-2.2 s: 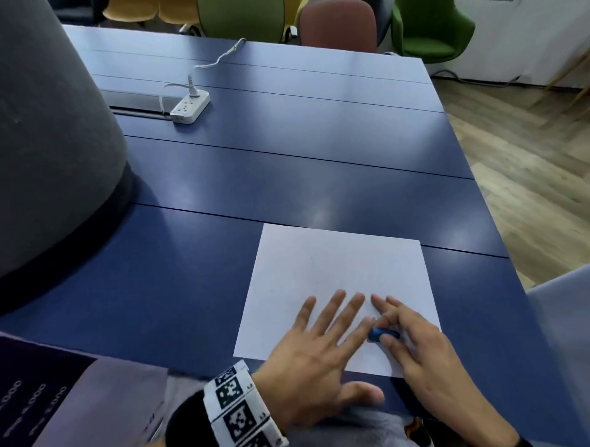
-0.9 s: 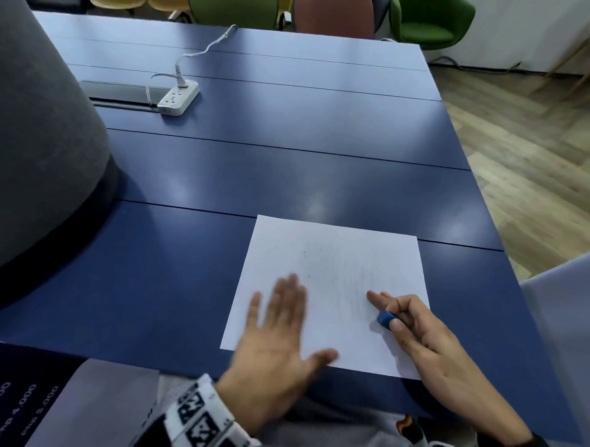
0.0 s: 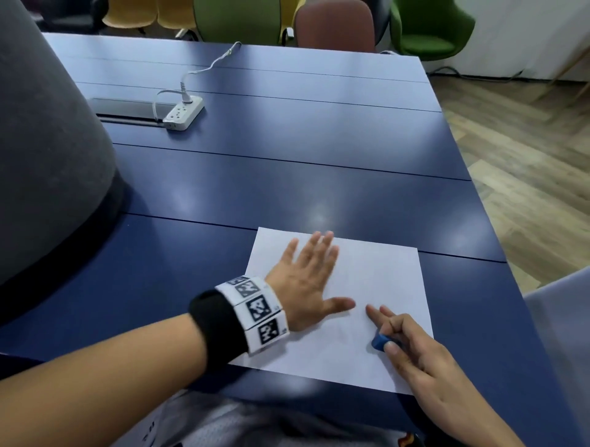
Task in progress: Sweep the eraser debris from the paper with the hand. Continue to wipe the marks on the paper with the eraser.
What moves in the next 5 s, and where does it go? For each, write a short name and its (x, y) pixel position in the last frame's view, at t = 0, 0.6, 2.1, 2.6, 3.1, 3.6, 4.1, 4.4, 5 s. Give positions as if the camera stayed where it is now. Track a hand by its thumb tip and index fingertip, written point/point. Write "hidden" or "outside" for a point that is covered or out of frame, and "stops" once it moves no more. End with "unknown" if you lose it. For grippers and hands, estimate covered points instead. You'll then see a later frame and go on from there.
small blue eraser: (381, 342) (382, 343) (357, 269) (326, 254) (321, 258) (326, 260) (329, 268) (329, 273) (331, 279)
left hand: (357, 301)/(333, 245) (350, 314)/(328, 260) (312, 303)/(316, 234) stops
right hand: (382, 345)/(381, 349) (384, 346)/(381, 349) (358, 270)/(364, 271) (336, 253)/(326, 255) (332, 256)/(320, 259) (337, 257)/(324, 261) (341, 264)/(329, 266) (337, 270)/(327, 273) (342, 276)/(329, 278)

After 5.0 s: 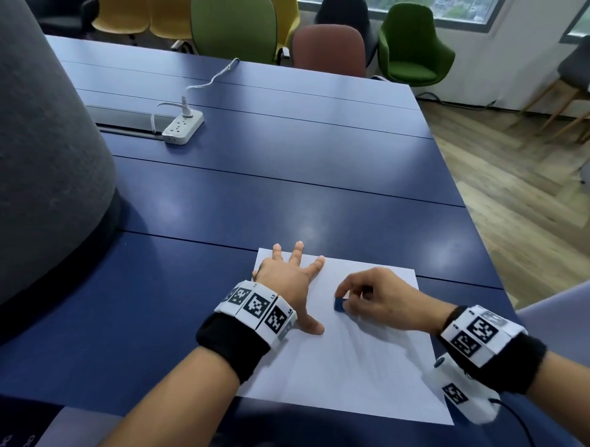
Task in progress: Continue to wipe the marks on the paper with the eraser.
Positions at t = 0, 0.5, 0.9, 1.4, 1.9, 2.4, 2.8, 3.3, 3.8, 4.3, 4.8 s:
small blue eraser: (340, 305) (340, 290) (340, 305) (340, 326) (346, 355) (347, 341) (340, 302) (338, 278) (328, 278) (344, 284) (346, 283)
right hand: (351, 302)/(338, 304) (349, 288)/(340, 289) (350, 304)/(341, 306) (354, 321)/(339, 326) (357, 351)/(342, 353) (362, 336)/(345, 340) (341, 301)/(339, 294) (345, 278)/(337, 277) (336, 276)/(327, 278) (352, 281)/(346, 283) (355, 281)/(349, 282)

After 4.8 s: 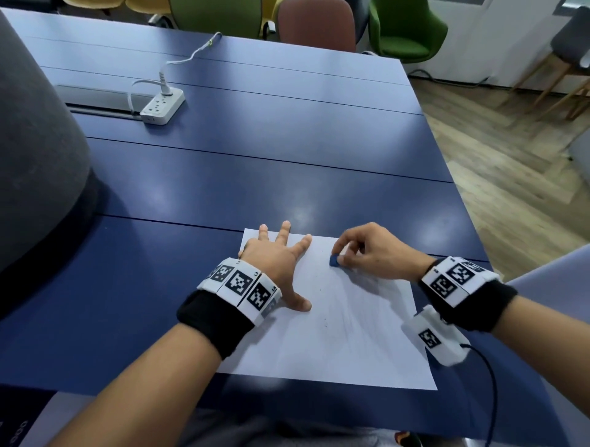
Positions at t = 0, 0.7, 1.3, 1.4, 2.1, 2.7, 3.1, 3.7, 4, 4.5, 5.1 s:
small blue eraser: (334, 261) (333, 291) (339, 330) (336, 306) (337, 274) (340, 277) (345, 280) (344, 273) (341, 272) (340, 286) (339, 291)
right hand: (342, 258)/(336, 260) (342, 287)/(332, 291) (349, 328)/(337, 331) (344, 300)/(335, 301) (345, 269)/(337, 271) (349, 276)/(340, 277) (353, 277)/(345, 279) (351, 273)/(346, 273) (350, 270)/(342, 272) (351, 284)/(341, 285) (346, 289)/(339, 288)

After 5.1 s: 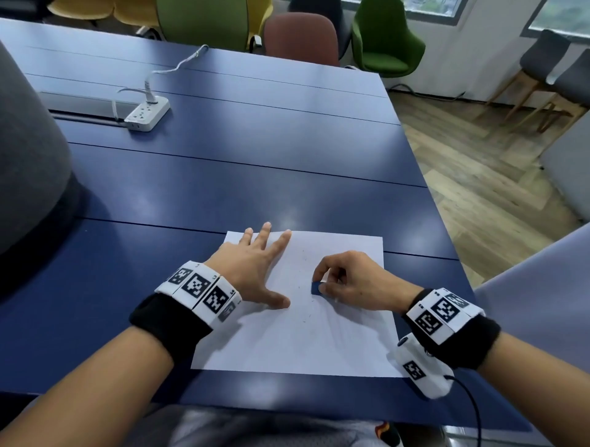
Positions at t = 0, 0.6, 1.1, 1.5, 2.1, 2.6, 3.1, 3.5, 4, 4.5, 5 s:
small blue eraser: (316, 288) (316, 294) (322, 285) (323, 289) (320, 307) (316, 325) (333, 340) (335, 328) (327, 292) (326, 291) (331, 299)
left hand: (289, 304)/(289, 230) (290, 354)/(306, 267) (288, 354)/(311, 269) (289, 352)/(312, 266) (288, 353)/(312, 267) (287, 352)/(311, 267) (287, 352)/(311, 266) (286, 351)/(311, 267) (286, 352)/(309, 266) stops
right hand: (323, 286)/(316, 285) (323, 293)/(314, 294) (328, 284)/(320, 284) (330, 288)/(322, 287) (331, 304)/(320, 305) (323, 320)/(313, 323) (339, 336)/(332, 337) (343, 324)/(335, 326) (335, 288)/(326, 288) (334, 289)/(327, 288) (341, 294)/(332, 297)

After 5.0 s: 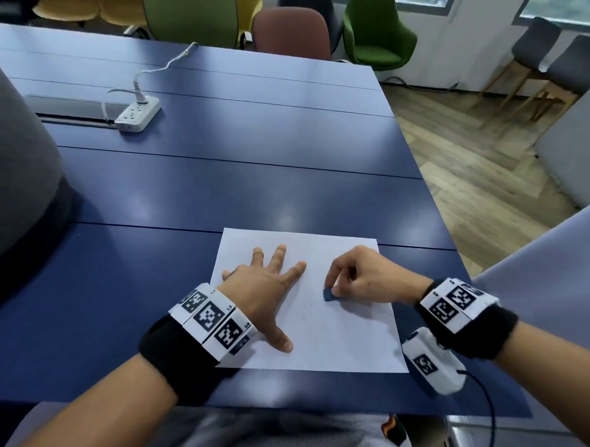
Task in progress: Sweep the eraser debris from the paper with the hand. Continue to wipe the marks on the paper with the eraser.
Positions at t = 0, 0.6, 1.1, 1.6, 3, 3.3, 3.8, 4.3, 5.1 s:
small blue eraser: (329, 294) (363, 325) (372, 326) (372, 325) (369, 328) (368, 329) (367, 332) (340, 315) (326, 328)
left hand: (285, 352)/(304, 260) (285, 350)/(296, 257) (364, 356)/(340, 294) (326, 350)/(291, 303) (308, 286)/(280, 237) (328, 314)/(312, 263) (292, 279)/(272, 233) (305, 360)/(317, 262) (302, 358)/(315, 261)
right hand: (339, 289)/(330, 292) (363, 328)/(358, 322) (372, 331)/(368, 330) (371, 330)/(369, 331) (365, 335)/(366, 333) (365, 337)/(366, 335) (363, 337)/(362, 335) (332, 309)/(332, 304) (326, 327)/(322, 321)

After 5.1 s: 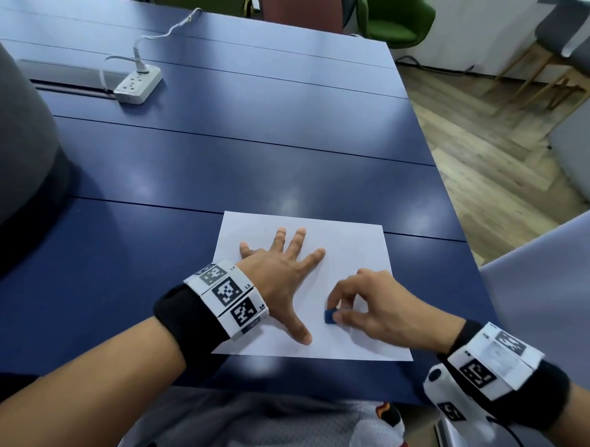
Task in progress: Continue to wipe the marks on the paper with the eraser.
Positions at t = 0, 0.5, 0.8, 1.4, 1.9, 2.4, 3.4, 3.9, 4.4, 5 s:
small blue eraser: (331, 316) (339, 278) (338, 261) (333, 237) (337, 255) (346, 246) (348, 242) (344, 266) (342, 264) (342, 285)
left hand: (306, 344)/(321, 247) (306, 346)/(317, 244) (307, 348)/(317, 244) (306, 347)/(316, 244) (305, 347)/(316, 243) (305, 347)/(319, 244) (316, 310)/(335, 228) stops
right hand: (332, 314)/(327, 308) (343, 278)/(338, 275) (344, 261)/(340, 261) (336, 237)/(334, 238) (341, 253)/(337, 252) (349, 243)/(347, 243) (350, 243)/(348, 243) (348, 263)/(342, 263) (346, 264)/(342, 266) (347, 283)/(340, 285)

